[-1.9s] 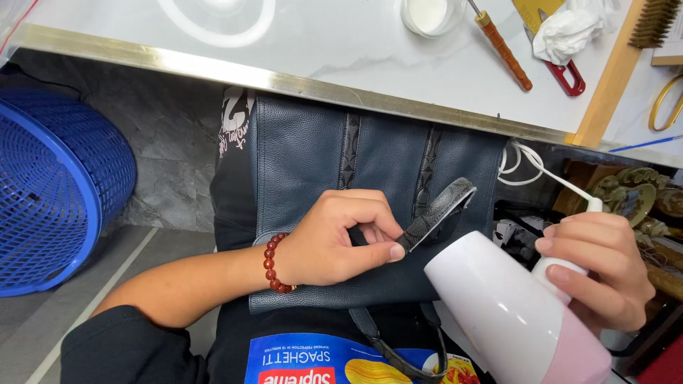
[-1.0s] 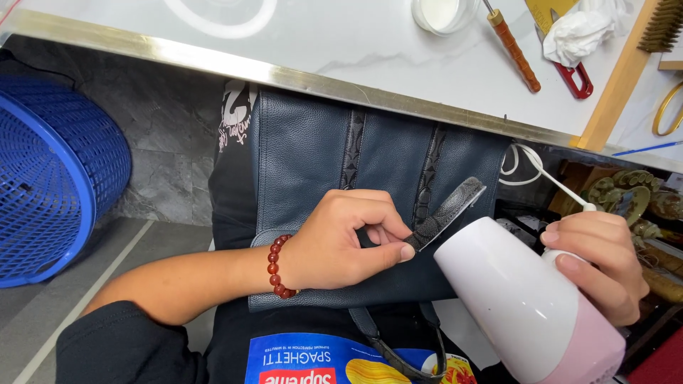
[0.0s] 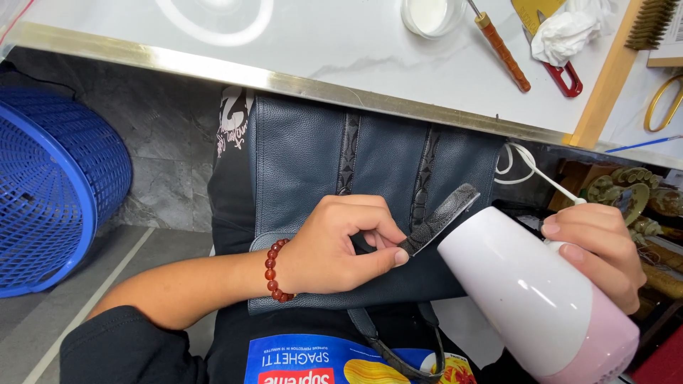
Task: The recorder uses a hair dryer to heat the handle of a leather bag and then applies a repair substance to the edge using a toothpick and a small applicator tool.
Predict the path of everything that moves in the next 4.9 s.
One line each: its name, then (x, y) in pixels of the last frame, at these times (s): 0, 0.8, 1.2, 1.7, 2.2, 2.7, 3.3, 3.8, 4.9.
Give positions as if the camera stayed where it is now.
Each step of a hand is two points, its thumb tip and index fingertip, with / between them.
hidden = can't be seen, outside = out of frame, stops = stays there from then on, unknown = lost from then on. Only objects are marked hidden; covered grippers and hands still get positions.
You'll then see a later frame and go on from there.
white and pink hair dryer: (540, 295) (587, 284) (559, 270) (504, 260) (496, 254) (495, 234) (539, 189) (502, 194) (539, 201)
dark blue leather bag: (382, 186) (397, 201) (403, 200) (386, 176) (375, 174) (379, 174) (395, 222) stops
left hand: (402, 256)/(399, 247) (390, 241)/(392, 235) (390, 233)/(405, 215) (388, 230)/(405, 186) (386, 224)/(394, 192) (383, 218)/(390, 194) (379, 211)/(384, 188) (377, 209)/(383, 189) (375, 204)/(384, 185)
right hand: (539, 268)/(567, 244) (567, 275)/(603, 230) (566, 218)/(579, 224) (534, 216)/(550, 203) (515, 227)/(547, 212) (502, 214)/(545, 187) (520, 202)/(586, 158) (527, 180)/(562, 152) (527, 215)/(579, 169)

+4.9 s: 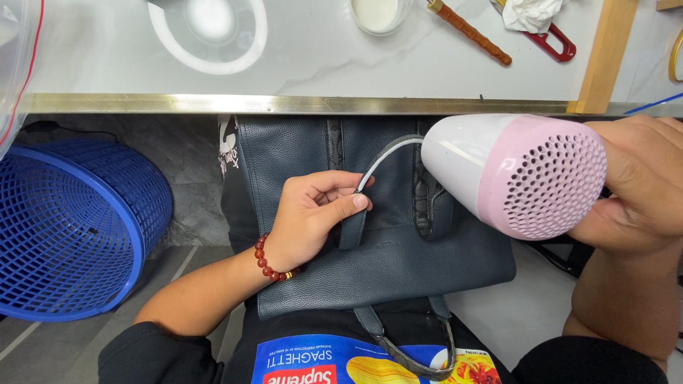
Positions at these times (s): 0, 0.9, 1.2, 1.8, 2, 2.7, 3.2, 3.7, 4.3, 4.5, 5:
white and pink hair dryer: (514, 174) (412, 213) (443, 171) (499, 176) (507, 193) (499, 187) (513, 199) (520, 217) (502, 190) (453, 218) (431, 230)
dark blue leather bag: (382, 217) (333, 246) (378, 222) (383, 221) (383, 222) (390, 221) (387, 221) (384, 220) (382, 219) (367, 233) (358, 243)
right hand: (508, 190)/(546, 134) (462, 188)/(454, 157) (482, 150)/(492, 124) (536, 163)/(558, 141) (532, 180)/(558, 162) (535, 178)/(550, 152) (544, 176)/(566, 160) (540, 204)/(566, 177) (515, 174)/(549, 144) (472, 187)/(498, 162) (463, 195)/(475, 169)

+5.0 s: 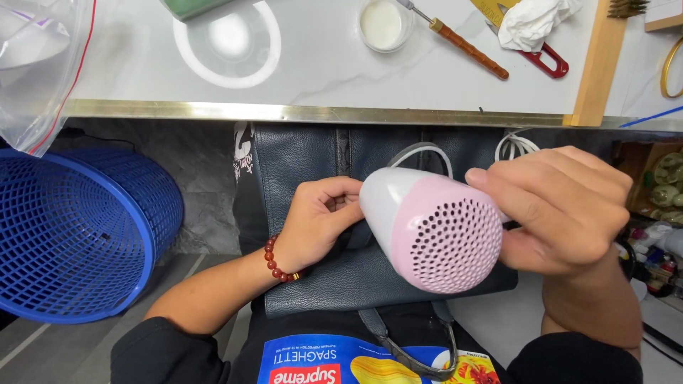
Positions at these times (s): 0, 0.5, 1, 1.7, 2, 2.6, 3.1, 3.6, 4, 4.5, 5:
white and pink hair dryer: (435, 226) (435, 231) (465, 242) (432, 275) (436, 271) (475, 255) (461, 256) (521, 222) (518, 199) (513, 229) (525, 230)
dark blue leather bag: (365, 243) (365, 242) (376, 226) (358, 246) (363, 244) (384, 227) (379, 228) (385, 220) (391, 220) stops
right hand: (465, 195)/(476, 169) (451, 216)/(468, 182) (497, 209)/(508, 194) (457, 278)/(467, 248) (459, 272)/(474, 241) (515, 236)/(518, 225) (492, 231)/(503, 222) (536, 209)/(559, 194) (535, 172)/(562, 165) (526, 220)/(551, 195) (535, 229)/(564, 193)

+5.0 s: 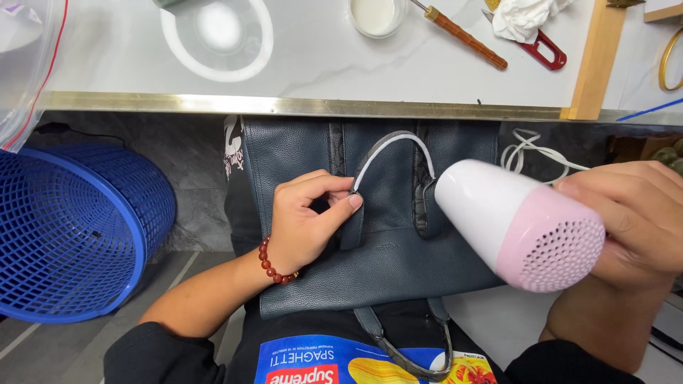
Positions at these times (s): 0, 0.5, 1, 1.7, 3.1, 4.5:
white and pink hair dryer: (519, 224) (495, 232) (498, 226) (456, 205) (594, 142) outside
dark blue leather bag: (381, 218) (381, 217) (380, 218) (377, 222) (377, 209) (422, 225)
left hand: (356, 199)/(356, 183) (357, 200)/(356, 184) (360, 205)/(357, 188) (361, 205)/(359, 188) (351, 224)/(348, 224) (348, 308)/(363, 306)
right hand: (529, 224)/(559, 186) (555, 241)/(537, 207) (561, 227)/(540, 189) (466, 203)/(496, 168) (549, 179)/(583, 153) (666, 134)/outside

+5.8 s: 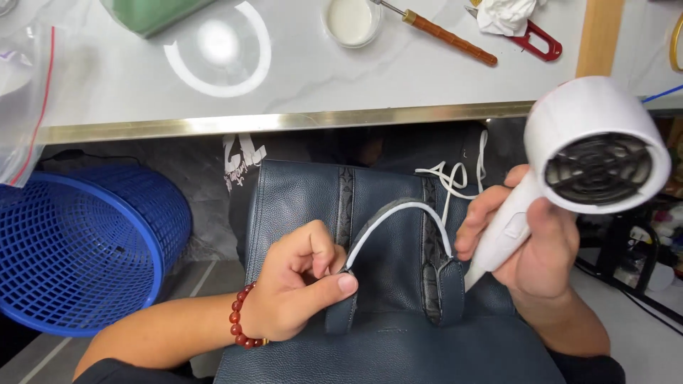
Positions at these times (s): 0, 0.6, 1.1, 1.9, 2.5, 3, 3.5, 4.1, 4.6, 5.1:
white and pink hair dryer: (576, 165) (561, 198) (567, 212) (568, 197) (577, 204) stops
dark blue leather bag: (386, 283) (390, 269) (377, 265) (376, 270) (378, 276) (382, 280) (382, 283) stops
left hand: (348, 281)/(314, 272) (341, 268)/(310, 262) (347, 265)/(314, 261) (358, 282)/(326, 263) (355, 293)/(387, 216) (357, 294)/(392, 231) (358, 296)/(388, 236) (359, 293)/(383, 241) (363, 292)/(379, 250) (361, 289)/(381, 253)
right hand: (547, 200)/(511, 182) (468, 263)/(481, 210) (470, 278)/(489, 221) (474, 262)/(492, 212) (477, 270)/(499, 217) (479, 275)/(501, 217) (479, 275)/(501, 218) stops

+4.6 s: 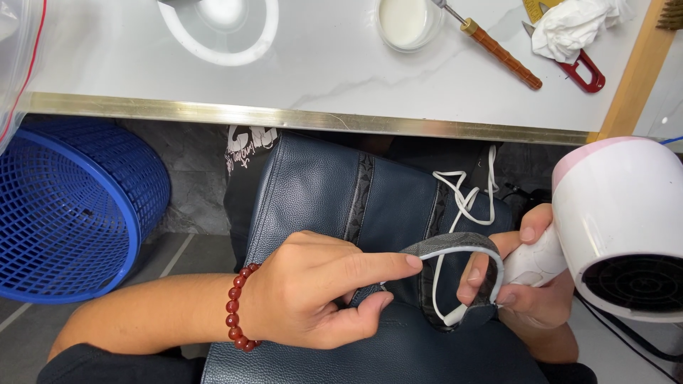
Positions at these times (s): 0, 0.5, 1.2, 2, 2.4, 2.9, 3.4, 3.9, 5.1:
white and pink hair dryer: (615, 230) (614, 228) (615, 222) (573, 173) (574, 189) outside (615, 276) (611, 260) (594, 247)
dark blue leather bag: (401, 290) (401, 291) (401, 284) (394, 270) (410, 312) (399, 379) outside outside outside
left hand: (385, 298)/(411, 258) (383, 295)/(413, 261) (384, 294)/(400, 244) (359, 135)/(365, 146) (377, 244)/(410, 222) (369, 332)/(405, 291) outside/(402, 339) outside outside
right hand: (500, 286)/(528, 237) (500, 286)/(526, 235) (498, 283)/(526, 233) (487, 241)/(508, 187) (493, 257)/(508, 206) (552, 278)/(567, 276) (504, 290)/(529, 275) (506, 273)/(523, 259) (498, 266)/(512, 254)

